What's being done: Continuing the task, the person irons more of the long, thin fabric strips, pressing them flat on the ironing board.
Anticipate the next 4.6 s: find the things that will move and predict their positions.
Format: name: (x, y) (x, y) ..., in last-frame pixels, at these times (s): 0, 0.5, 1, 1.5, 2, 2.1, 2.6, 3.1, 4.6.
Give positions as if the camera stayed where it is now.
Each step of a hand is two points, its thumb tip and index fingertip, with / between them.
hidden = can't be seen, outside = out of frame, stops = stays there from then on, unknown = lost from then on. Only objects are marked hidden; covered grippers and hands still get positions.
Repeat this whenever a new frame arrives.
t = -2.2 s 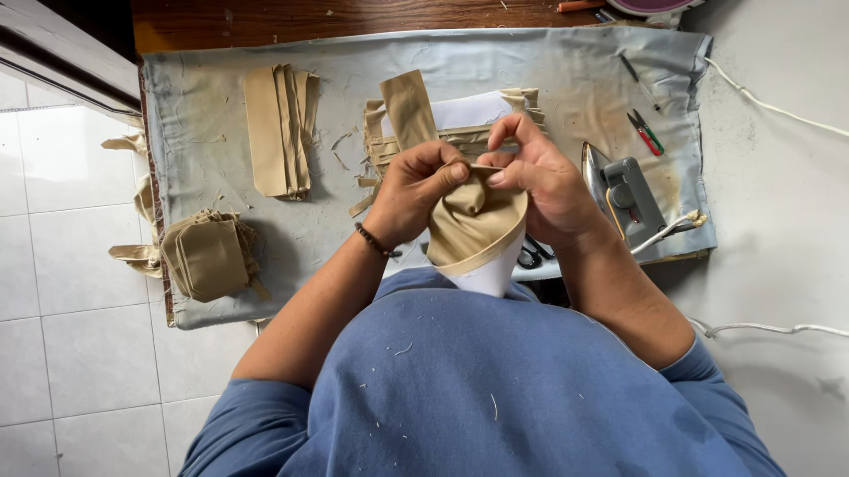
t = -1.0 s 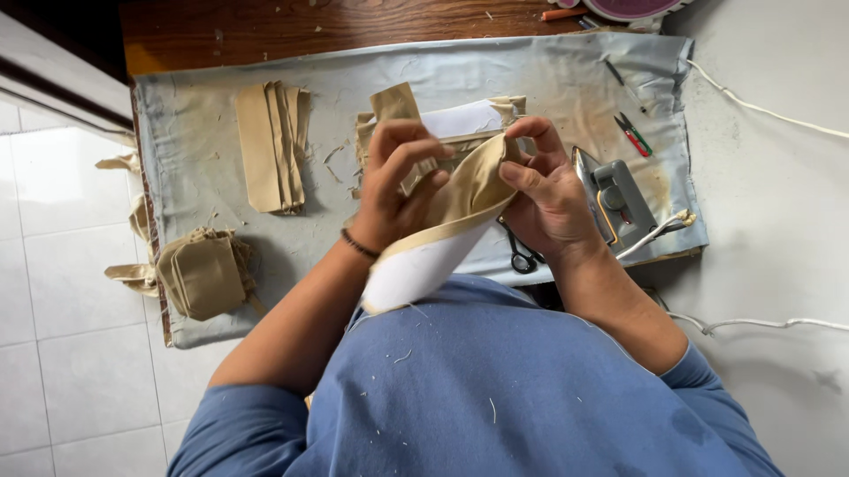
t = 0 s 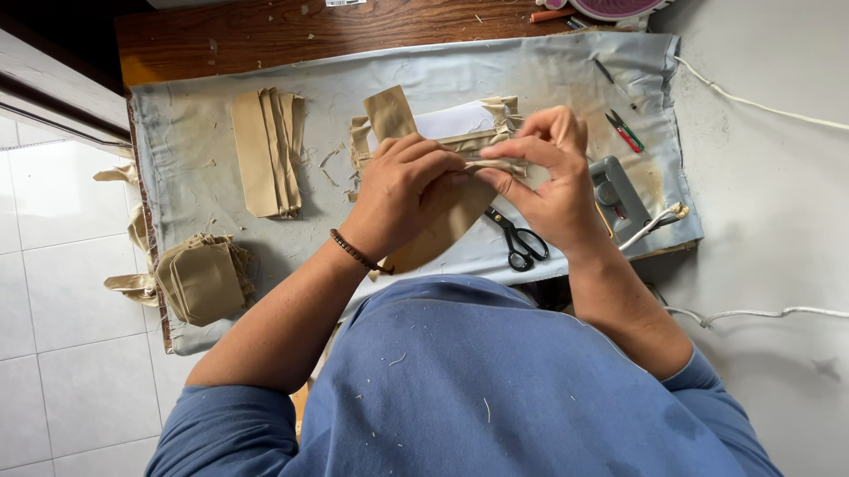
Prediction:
beige fabric cuff with white interfacing: (444, 215) (464, 189) (452, 191) (450, 195) (459, 205) (459, 205) (466, 151) (464, 127) (496, 128)
left hand: (464, 173)/(463, 172) (410, 210)/(430, 164) (418, 177)/(415, 190) (435, 203)/(425, 126) (443, 220)/(431, 129) (442, 218)/(429, 136) (449, 202)/(434, 140) (429, 155)/(430, 153) (425, 170)/(393, 151)
right hand: (477, 169)/(484, 150) (518, 143)/(541, 106) (483, 166)/(484, 165) (471, 172)/(474, 170) (473, 188)/(477, 180) (471, 188)/(476, 179) (467, 185)/(485, 180) (437, 190)/(462, 163) (595, 114)/(581, 83)

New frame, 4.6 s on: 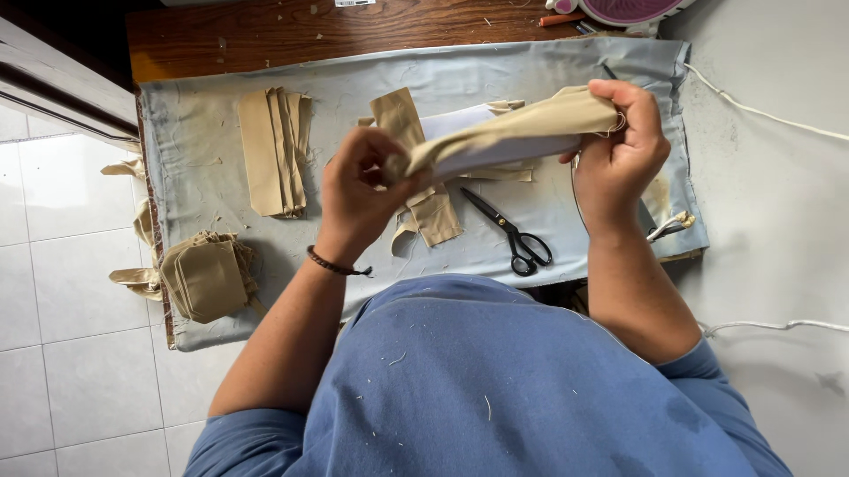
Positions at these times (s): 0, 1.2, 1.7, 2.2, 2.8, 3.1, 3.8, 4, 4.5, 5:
beige fabric cuff with white interfacing: (504, 135) (449, 152) (443, 156) (447, 160) (424, 210) (400, 193) (389, 180) (391, 183) (343, 192) (253, 158)
left hand: (432, 175)/(401, 156) (336, 132)/(339, 127) (336, 144)/(342, 143) (368, 149)/(334, 116) (393, 181)/(401, 166) (328, 159)/(333, 153) (308, 189)/(311, 185) (320, 207)/(327, 199) (318, 212)/(328, 210) (269, 191)/(232, 175)
right hand: (605, 124)/(591, 92) (556, 128)/(564, 110) (548, 120)/(547, 122) (531, 139)/(535, 131) (435, 183)/(436, 179) (449, 205)/(453, 188) (467, 141)/(472, 141) (472, 136)/(475, 134) (406, 131)/(401, 117) (447, 195)/(450, 190)

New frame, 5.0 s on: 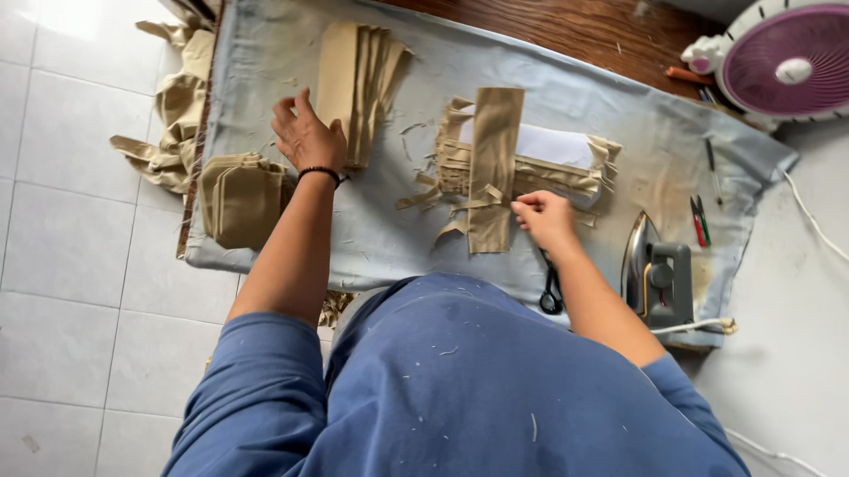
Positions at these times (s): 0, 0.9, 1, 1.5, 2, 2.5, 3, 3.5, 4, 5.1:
beige fabric cuff with white interfacing: (533, 144) (437, 183) (459, 194) (483, 219) (483, 217) (473, 215) (475, 220) (474, 219) (481, 229) (475, 232)
black tailor's scissors: (550, 288) (550, 288) (550, 288) (550, 288) (567, 270) (613, 307) (620, 313) (626, 314) (626, 321) (626, 326)
left hand: (336, 127)/(307, 97) (457, 192)/(464, 212) (484, 253)/(468, 262) (507, 210)/(500, 202) (528, 221)/(519, 205) (528, 211)/(514, 203) (525, 217)/(512, 210) (529, 217)/(518, 211) (544, 233)/(534, 224) (525, 223)/(516, 221)
right hand: (515, 205)/(519, 199) (519, 216)/(526, 208) (522, 216)/(525, 209) (567, 262)/(576, 254) (546, 304)/(559, 284) (556, 325)/(566, 300) (568, 315)/(586, 304) (568, 311)/(591, 314) (558, 314)/(586, 315) (559, 312)/(583, 322)

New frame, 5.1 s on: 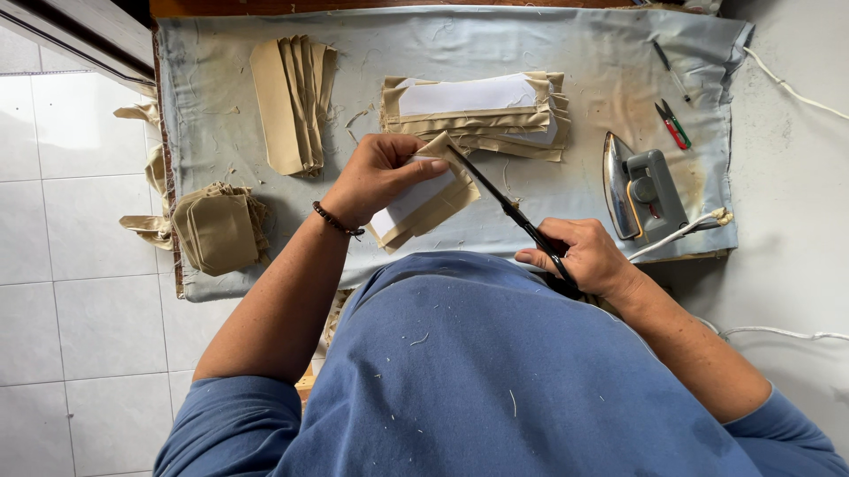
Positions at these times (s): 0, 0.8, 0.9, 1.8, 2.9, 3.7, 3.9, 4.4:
beige fabric cuff with white interfacing: (422, 197) (422, 215) (419, 216) (419, 222) (476, 187) (443, 164) (464, 174) (426, 167)
black tailor's scissors: (521, 220) (526, 221) (526, 221) (528, 218) (653, 99) (585, 153) (576, 115) (511, 187)
left hand: (445, 168)/(440, 169) (453, 191)/(447, 191) (454, 194)/(449, 192) (454, 206)/(452, 197) (412, 225)/(410, 211) (445, 147)/(422, 104) (488, 170)/(469, 119) (444, 141)/(427, 133)
right hand: (520, 249)/(548, 252) (533, 262)/(562, 250) (534, 260)/(567, 247) (534, 253)/(570, 242) (571, 154)/(597, 158) (532, 196)/(556, 200) (493, 184)/(526, 178) (502, 230)/(520, 226)

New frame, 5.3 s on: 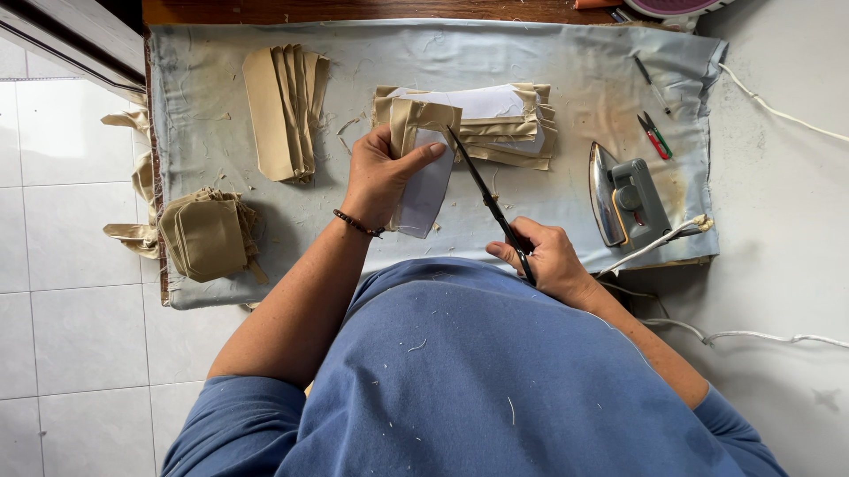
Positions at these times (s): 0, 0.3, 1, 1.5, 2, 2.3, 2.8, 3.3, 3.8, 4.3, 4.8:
beige fabric cuff with white interfacing: (423, 172) (425, 173) (422, 187) (418, 193) (422, 192) (422, 194) (423, 202) (422, 213) (450, 196) (455, 185) (452, 163)
black tailor's scissors: (494, 208) (491, 206) (512, 216) (509, 214) (507, 215) (505, 217) (501, 218) (498, 220) (502, 222) (509, 223) (509, 223)
left hand: (446, 147)/(426, 144) (450, 155)/(429, 150) (454, 168)/(438, 172) (454, 175)/(442, 177) (442, 167)/(437, 173) (446, 168)/(441, 173) (447, 175)/(440, 181) (448, 185)/(440, 191) (427, 153)/(439, 150) (433, 148)/(443, 145) (429, 166)/(446, 164)
right hand: (489, 243)/(512, 251) (485, 244)/(509, 251) (516, 260)/(537, 252) (515, 252)/(540, 251) (509, 255)/(538, 252) (507, 254)/(536, 255) (503, 254)/(530, 256) (499, 255)/(525, 258) (504, 249)/(523, 234) (491, 184)/(508, 143) (480, 148)/(487, 127)

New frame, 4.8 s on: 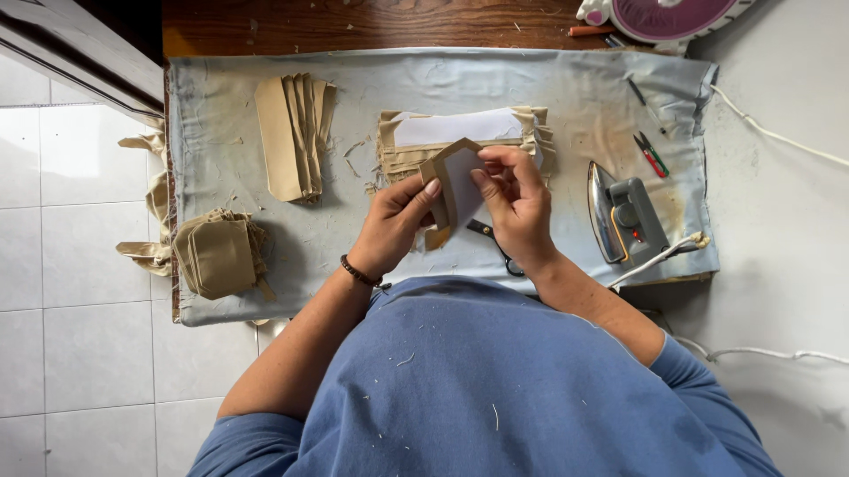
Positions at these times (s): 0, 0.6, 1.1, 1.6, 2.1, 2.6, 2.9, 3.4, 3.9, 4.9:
beige fabric cuff with white interfacing: (452, 186) (451, 220) (469, 206) (452, 237) (418, 225) (440, 219) (462, 218) (470, 197) (447, 163) (450, 195)
left hand: (431, 188)/(447, 186) (451, 209)/(455, 178) (464, 185)/(473, 169) (427, 206)/(435, 186) (417, 164)/(414, 163) (441, 141)/(456, 155) (467, 146)/(474, 158) (455, 192)/(463, 178) (411, 223)/(401, 208) (449, 168)/(451, 165)
right hand: (478, 172)/(485, 153) (475, 194)/(478, 191) (479, 226)/(510, 168) (457, 193)/(443, 179) (437, 165)/(443, 128) (461, 167)/(462, 146) (496, 166)/(495, 152) (502, 158)/(499, 129) (515, 121)/(522, 88) (465, 151)/(469, 139)

